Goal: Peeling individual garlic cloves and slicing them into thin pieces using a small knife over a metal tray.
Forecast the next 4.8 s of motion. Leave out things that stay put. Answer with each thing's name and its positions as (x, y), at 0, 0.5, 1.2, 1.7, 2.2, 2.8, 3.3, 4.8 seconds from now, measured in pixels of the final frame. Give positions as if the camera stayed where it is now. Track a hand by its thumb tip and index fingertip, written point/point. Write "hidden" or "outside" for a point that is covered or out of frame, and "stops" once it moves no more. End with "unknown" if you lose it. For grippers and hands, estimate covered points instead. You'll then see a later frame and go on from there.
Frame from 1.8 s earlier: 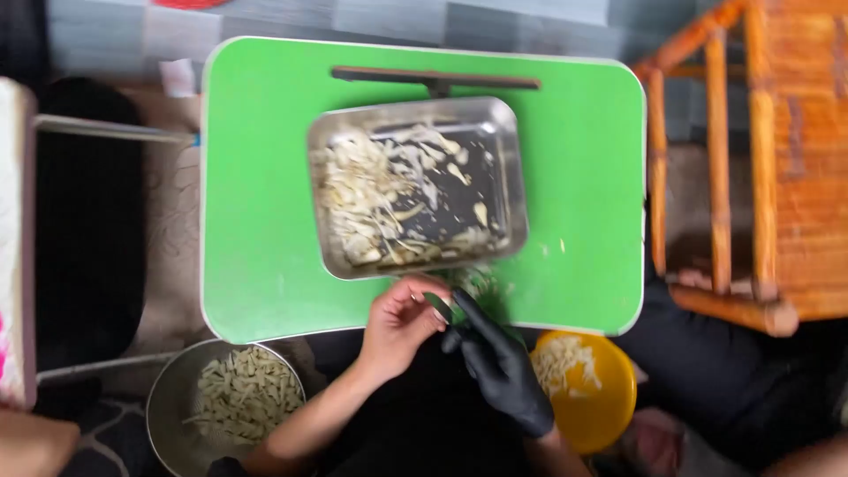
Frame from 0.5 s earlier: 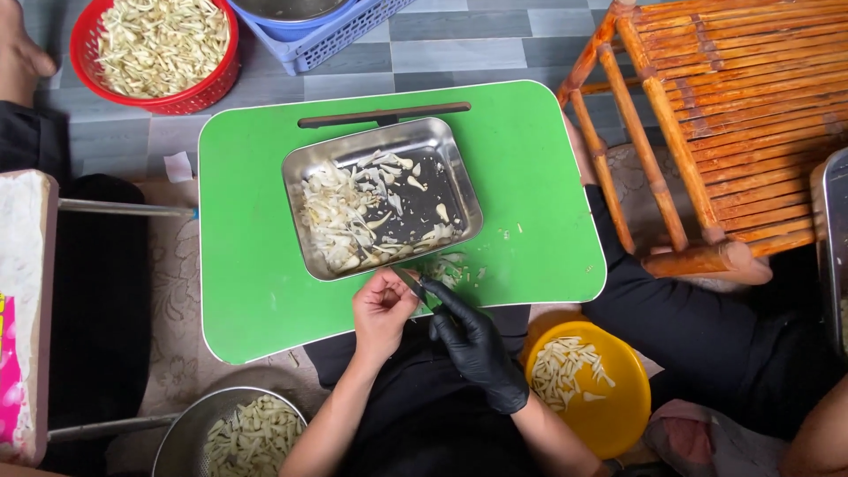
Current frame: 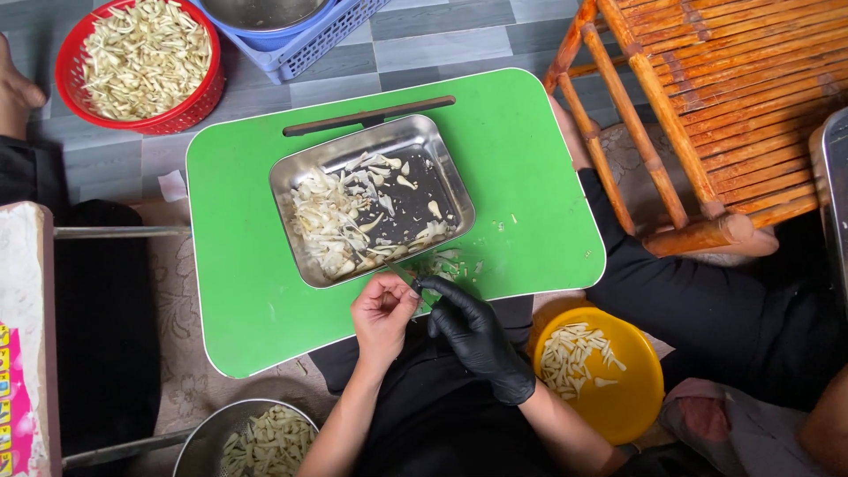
small knife with yellow handle: (432, 305) (455, 286) (458, 286) (426, 296) (426, 298) (434, 292) (450, 266) (420, 321)
left hand: (415, 292)/(411, 286) (419, 290)/(417, 282) (408, 288)/(400, 283) (413, 289)/(408, 284) (417, 284)/(412, 287) (424, 289)/(419, 281) (407, 285)/(412, 281) (403, 305)/(390, 289)
right hand: (432, 309)/(417, 277) (454, 292)/(444, 260) (462, 287)/(455, 253) (435, 312)/(426, 276) (436, 308)/(427, 277) (439, 300)/(432, 273) (462, 284)/(452, 251) (419, 322)/(409, 284)

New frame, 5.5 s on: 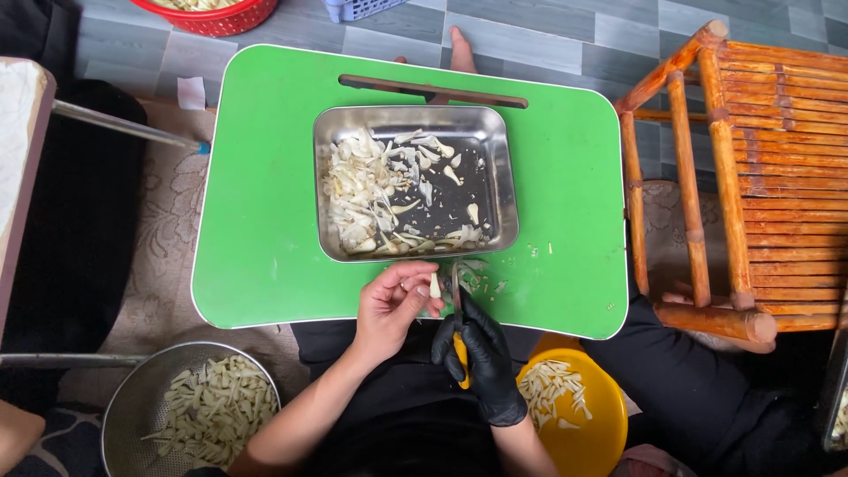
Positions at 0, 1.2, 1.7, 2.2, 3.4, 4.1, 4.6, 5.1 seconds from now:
small knife with yellow handle: (458, 322) (532, 307) (535, 304) (532, 302) (520, 305) (445, 328) (439, 319) (448, 327)
teardrop-shaped garlic clove: hidden hidden hidden hidden (376, 252) (423, 302) (418, 291) (419, 289)
left hand: (426, 290)/(432, 268) (347, 243)/(351, 243) (359, 242)/(379, 234) (388, 242)/(396, 247) (378, 256)/(372, 255) (434, 321)/(426, 298) (423, 305)/(422, 287) (414, 297)/(421, 276)
right hand: (466, 327)/(450, 289) (538, 302)/(527, 265) (538, 307)/(524, 272) (537, 304)/(518, 273) (526, 302)/(506, 277) (450, 347)/(440, 301) (441, 337)/(432, 296) (450, 332)/(437, 289)

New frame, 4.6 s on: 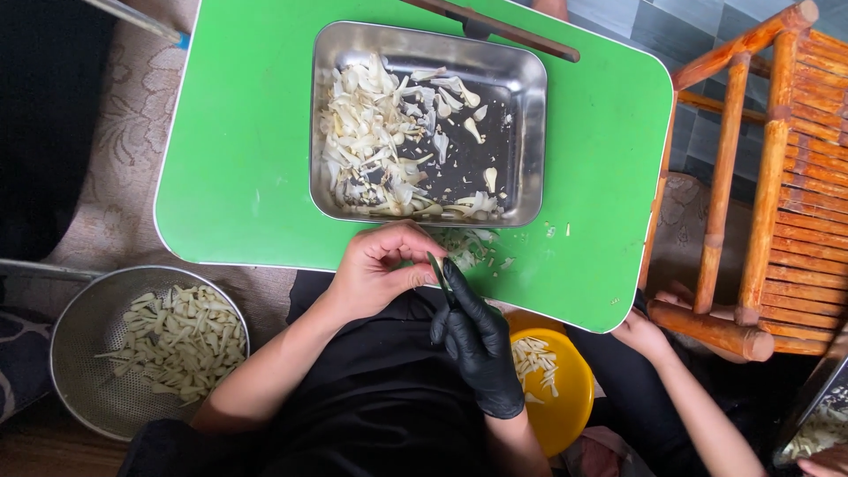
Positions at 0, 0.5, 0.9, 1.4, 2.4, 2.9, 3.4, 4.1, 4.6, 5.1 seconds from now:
small knife with yellow handle: (449, 294) (459, 306) (436, 305) (444, 307) (456, 294) (446, 294) (438, 295) (438, 294) (436, 289) (451, 297)
left hand: (436, 277)/(439, 258) (427, 266)/(440, 245) (419, 271)/(426, 247) (419, 274)/(409, 257) (426, 272)/(429, 235) (431, 284)/(429, 245) stops
right hand: (448, 315)/(445, 268) (463, 314)/(452, 260) (448, 329)/(451, 268) (446, 334)/(453, 270) (459, 309)/(465, 264) (450, 305)/(452, 262) (441, 315)/(446, 267) (439, 307)/(441, 264) (438, 304)/(436, 261) (454, 312)/(449, 270)

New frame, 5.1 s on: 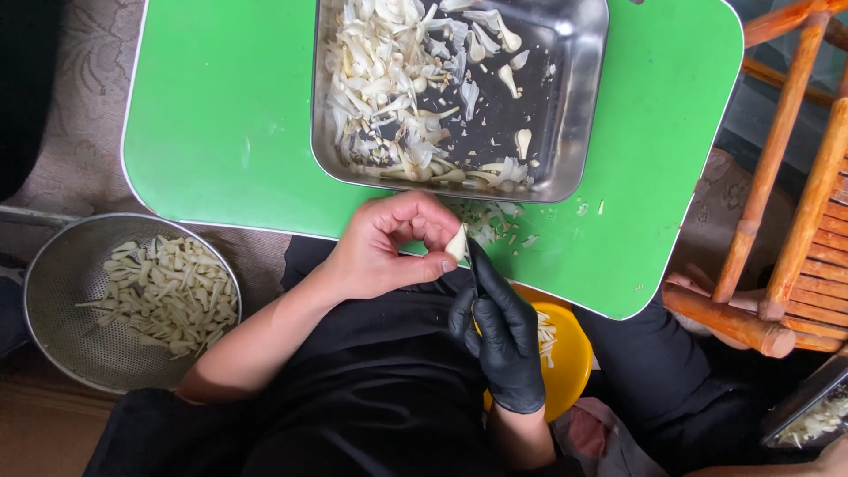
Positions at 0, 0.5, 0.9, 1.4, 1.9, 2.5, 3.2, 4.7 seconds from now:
small knife with yellow handle: (474, 285) (469, 282) (466, 281) (472, 286) (466, 285) (456, 283) (465, 283) (472, 292)
left hand: (453, 265)/(458, 233) (451, 264)/(460, 234) (447, 262)/(460, 236) (448, 255)/(462, 225) (450, 269)/(453, 238) (452, 267)/(465, 243) (449, 263)/(454, 243) (452, 271)/(454, 251)
right hand: (476, 302)/(475, 254) (472, 302)/(474, 248) (467, 299)/(472, 250) (477, 299)/(478, 252) (470, 297)/(477, 242) (463, 301)/(456, 252) (463, 304)/(463, 250) (472, 307)/(467, 257)

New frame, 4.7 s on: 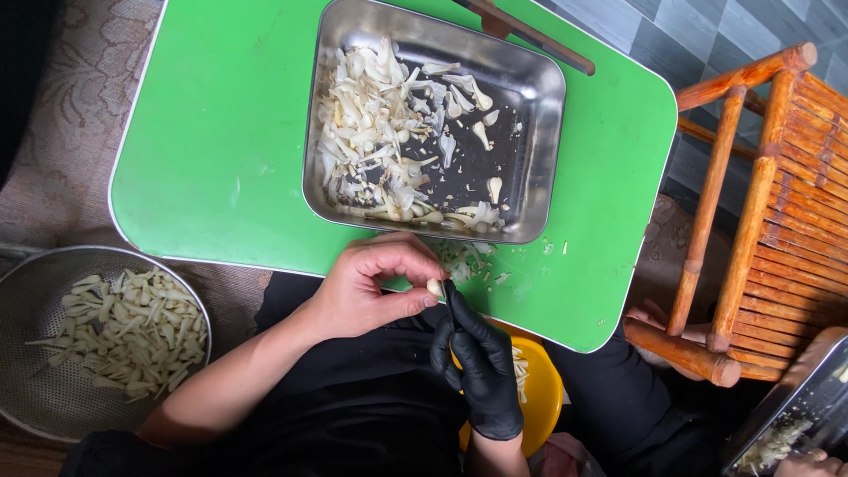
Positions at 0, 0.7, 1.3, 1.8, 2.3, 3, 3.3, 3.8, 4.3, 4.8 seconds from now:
small knife with yellow handle: (452, 322) (448, 317) (456, 332) (453, 329) (452, 329) (446, 328) (466, 326) (453, 329) (487, 311) (505, 316)
teardrop-shaped garlic clove: (435, 288) (436, 287) (437, 290) (434, 289) (432, 281) (437, 291) (435, 292) (440, 295) (442, 287) (475, 294)
left hand: (434, 303)/(436, 285) (435, 302)/(435, 283) (423, 298)/(441, 280) (412, 295)/(430, 288) (427, 296)/(425, 271) (431, 311)/(427, 284) (431, 308)/(424, 285) (434, 314)/(427, 290) (428, 300)/(420, 288) (464, 308)/(459, 300)
right hand: (452, 336)/(446, 289) (452, 335)/(443, 287) (460, 337)/(441, 284) (462, 329)/(452, 279) (457, 344)/(459, 271) (449, 346)/(449, 278) (466, 332)/(468, 278) (454, 337)/(452, 284) (488, 310)/(498, 254) (473, 299)/(476, 293)

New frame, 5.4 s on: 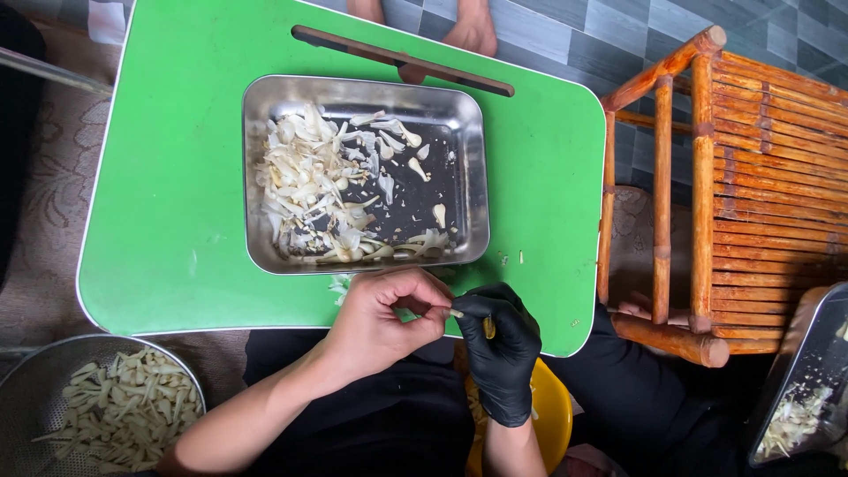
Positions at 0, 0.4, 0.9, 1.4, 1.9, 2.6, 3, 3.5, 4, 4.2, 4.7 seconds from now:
small knife with yellow handle: (492, 322) (486, 321) (481, 325) (480, 336) (500, 328) (486, 343) (492, 345) (504, 327) (505, 335) (505, 335) (494, 342)
left hand: (440, 317)/(444, 311) (437, 316)/(432, 310) (437, 326)/(436, 304) (429, 321)/(427, 316) (433, 331)/(436, 325) (435, 327)/(432, 325) (433, 326)/(428, 320) (412, 300)/(405, 295) (407, 312)/(431, 293) (442, 329)/(443, 310) (435, 342)/(437, 334)
right hand: (454, 314)/(462, 306) (440, 320)/(453, 302) (446, 323)/(456, 300) (440, 331)/(447, 313) (445, 339)/(462, 323) (446, 329)/(451, 314) (467, 323)/(469, 310) (475, 320)/(473, 322) (472, 323)/(477, 307) (469, 329)/(475, 313) (455, 322)/(459, 305)

